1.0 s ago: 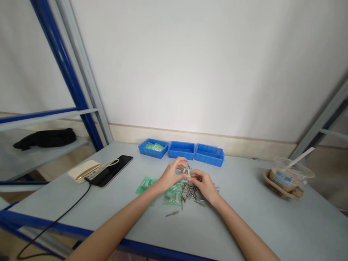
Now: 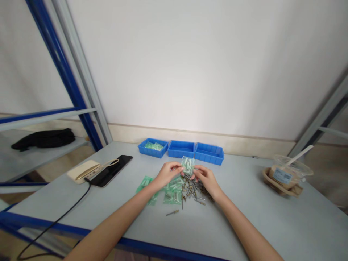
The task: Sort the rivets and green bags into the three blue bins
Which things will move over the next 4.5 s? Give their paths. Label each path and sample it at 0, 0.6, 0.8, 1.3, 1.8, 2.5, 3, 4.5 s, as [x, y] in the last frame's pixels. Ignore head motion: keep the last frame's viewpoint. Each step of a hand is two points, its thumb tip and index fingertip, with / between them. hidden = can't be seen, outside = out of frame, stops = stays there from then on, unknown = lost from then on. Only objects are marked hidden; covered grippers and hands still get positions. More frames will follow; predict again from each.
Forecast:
green plastic bag of parts: [188, 165] [146, 143] [147, 142] [150, 145] hidden hidden hidden hidden
green plastic bag of parts: [176, 186] [176, 186] [176, 186] [176, 186] [179, 182] [180, 181] [182, 176] hidden
left hand: [185, 167]/[183, 173] [149, 137]/[146, 141] [149, 137]/[146, 140] [149, 142]/[149, 141] [183, 190]/[181, 179] [184, 183]/[185, 179] [183, 176]/[182, 170] [165, 164]/[163, 160]
right hand: [192, 171]/[190, 169] [189, 174]/[185, 175] [188, 174]/[184, 175] [188, 174]/[184, 176] [189, 179]/[184, 179] [187, 180]/[184, 179] [187, 178]/[186, 178] [190, 172]/[186, 174]

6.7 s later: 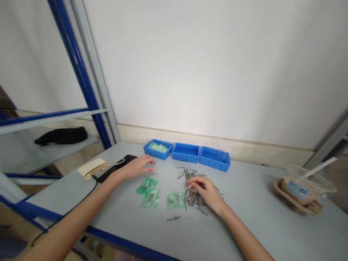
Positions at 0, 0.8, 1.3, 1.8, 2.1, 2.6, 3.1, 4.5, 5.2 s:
darker green plastic bag of parts: [147, 186] [194, 173] [190, 179] [160, 145] [162, 144] [160, 147] [160, 147] hidden hidden
green plastic bag of parts: [176, 199] [176, 199] [176, 199] [176, 199] [176, 199] [176, 199] [177, 193] [154, 144] [156, 148]
left hand: [155, 170]/[154, 164] [192, 178]/[191, 164] [188, 171]/[185, 179] [156, 141]/[156, 141] [162, 140]/[162, 140] [158, 142]/[155, 137] [179, 197]/[179, 187] [153, 142]/[152, 142] [152, 201]/[157, 184]
right hand: [191, 182]/[187, 184] [198, 176]/[198, 175] [194, 178]/[195, 178] [192, 181]/[189, 182] [193, 180]/[189, 181] [192, 182]/[189, 183] [192, 185]/[188, 184] [188, 185]/[184, 184] [170, 229]/[152, 226]

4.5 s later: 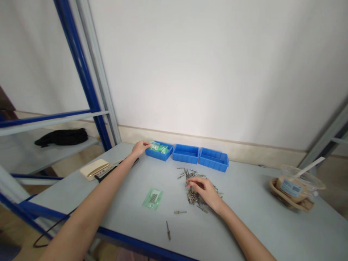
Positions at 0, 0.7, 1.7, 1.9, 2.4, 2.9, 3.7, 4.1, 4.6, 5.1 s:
green plastic bag of parts: [153, 198] [152, 200] [186, 175] [184, 181] [189, 176] [189, 177] [155, 145] [157, 146] [161, 147] [161, 147]
left hand: [154, 143]/[152, 144] [154, 201]/[158, 184] [189, 173]/[187, 165] [188, 175]/[185, 166] [189, 179]/[188, 178] [188, 177]/[190, 176] [152, 145]/[149, 143] [155, 145]/[154, 143] [161, 143]/[162, 137] [169, 147]/[168, 141]
right hand: [189, 184]/[185, 184] [172, 226]/[154, 224] [193, 179]/[190, 176] [191, 182]/[190, 180] [193, 180]/[193, 175] [195, 179]/[194, 180] [207, 211]/[199, 193] [203, 207]/[197, 192] [198, 187]/[195, 182] [193, 190]/[189, 180]

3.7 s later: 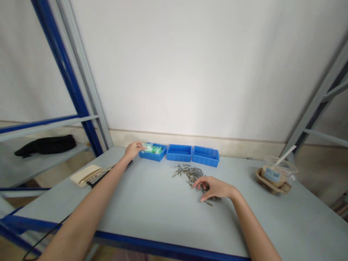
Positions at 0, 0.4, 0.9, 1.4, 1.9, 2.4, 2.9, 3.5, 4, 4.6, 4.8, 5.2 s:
green plastic bag of parts: [148, 147] [150, 148] [155, 149] [155, 149] [155, 149] hidden hidden hidden hidden hidden hidden hidden
metal rivet: hidden hidden hidden hidden hidden hidden [193, 170] [195, 167] [193, 167] [179, 143] hidden hidden
left hand: [145, 147]/[143, 145] [148, 147]/[147, 145] [155, 144]/[155, 138] [162, 148]/[162, 143] [183, 158]/[185, 156] [180, 158]/[183, 155] [189, 170]/[190, 168] [194, 172]/[194, 174] [188, 166]/[189, 173] [172, 161]/[178, 156] [171, 159]/[177, 155] [176, 160]/[181, 155]
right hand: [200, 204]/[193, 189] [196, 201]/[190, 188] [191, 184]/[188, 179] [187, 187]/[183, 178] [190, 183]/[187, 176] [194, 179]/[193, 179] [194, 169]/[196, 171] [198, 166]/[200, 167] [194, 170]/[193, 172] [179, 144]/[179, 143] [188, 171]/[186, 169] [189, 174]/[186, 174]

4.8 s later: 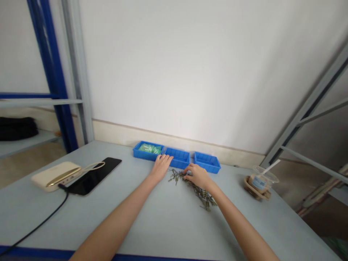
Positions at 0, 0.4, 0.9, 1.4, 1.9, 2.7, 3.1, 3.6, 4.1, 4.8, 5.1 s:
left hand: [168, 162]/[174, 158] [176, 164]/[181, 159] [189, 175]/[189, 172] [187, 170]/[184, 175] [182, 163]/[179, 171] [180, 164]/[178, 173] [183, 177]/[183, 175] [184, 171]/[182, 172] [183, 170]/[182, 176] [177, 160]/[174, 170] [180, 165]/[176, 171]
right hand: [186, 176]/[184, 174] [186, 179]/[183, 179] [190, 171]/[187, 170] [190, 171]/[190, 177] [186, 164]/[185, 169] [186, 179]/[185, 179] [188, 177]/[186, 177] [187, 171]/[187, 172] [188, 171]/[187, 174] [188, 165]/[187, 165] [186, 175]/[186, 175]

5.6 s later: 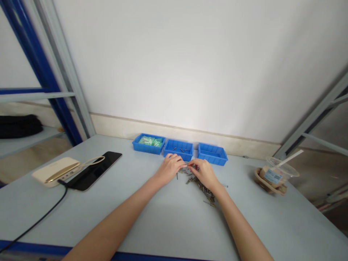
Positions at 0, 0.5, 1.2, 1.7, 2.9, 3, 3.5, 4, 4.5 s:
metal rivet: hidden hidden hidden hidden [187, 165] [187, 165] [182, 141] hidden hidden
left hand: [185, 165]/[184, 166] [186, 161]/[182, 166] [174, 152]/[171, 162] [182, 166]/[181, 165] [183, 164]/[181, 168] [184, 164]/[181, 169] [178, 157]/[174, 163] [179, 160]/[175, 165] [183, 167]/[182, 168]
right hand: [189, 167]/[187, 167] [189, 166]/[185, 164] [188, 164]/[187, 164] [186, 166]/[184, 167] [188, 163]/[187, 172] [187, 164]/[186, 170] [185, 144]/[184, 144] [185, 171]/[186, 170] [187, 166]/[186, 167]

